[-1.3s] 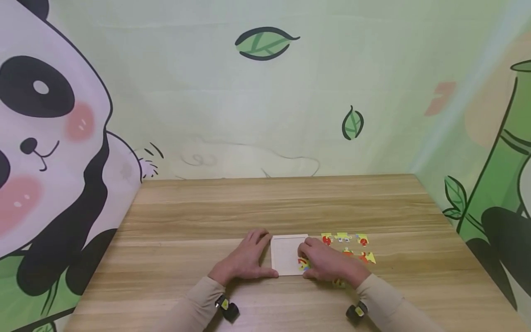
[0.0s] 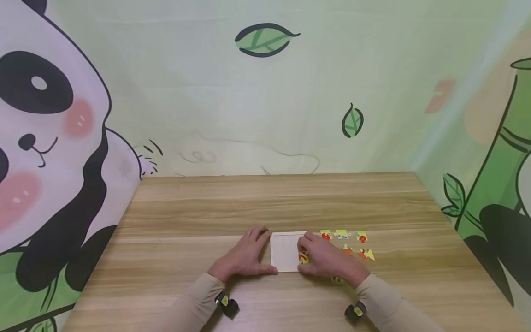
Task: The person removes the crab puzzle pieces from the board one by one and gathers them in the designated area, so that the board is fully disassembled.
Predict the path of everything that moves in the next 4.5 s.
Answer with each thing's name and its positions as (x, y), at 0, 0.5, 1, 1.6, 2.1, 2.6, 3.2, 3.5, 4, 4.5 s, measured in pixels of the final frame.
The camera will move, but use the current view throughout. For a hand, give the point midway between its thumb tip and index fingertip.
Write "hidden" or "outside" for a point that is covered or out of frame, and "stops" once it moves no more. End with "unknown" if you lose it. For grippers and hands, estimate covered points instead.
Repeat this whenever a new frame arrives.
yellow and red crab puzzle piece: (304, 257) (304, 257) (311, 250) (330, 248) (349, 253) (358, 257) (373, 266) (377, 273) stops
right hand: (294, 253) (295, 252) (301, 247) (317, 244) (334, 249) (342, 253) (356, 262) (360, 268) (358, 271) (358, 272)

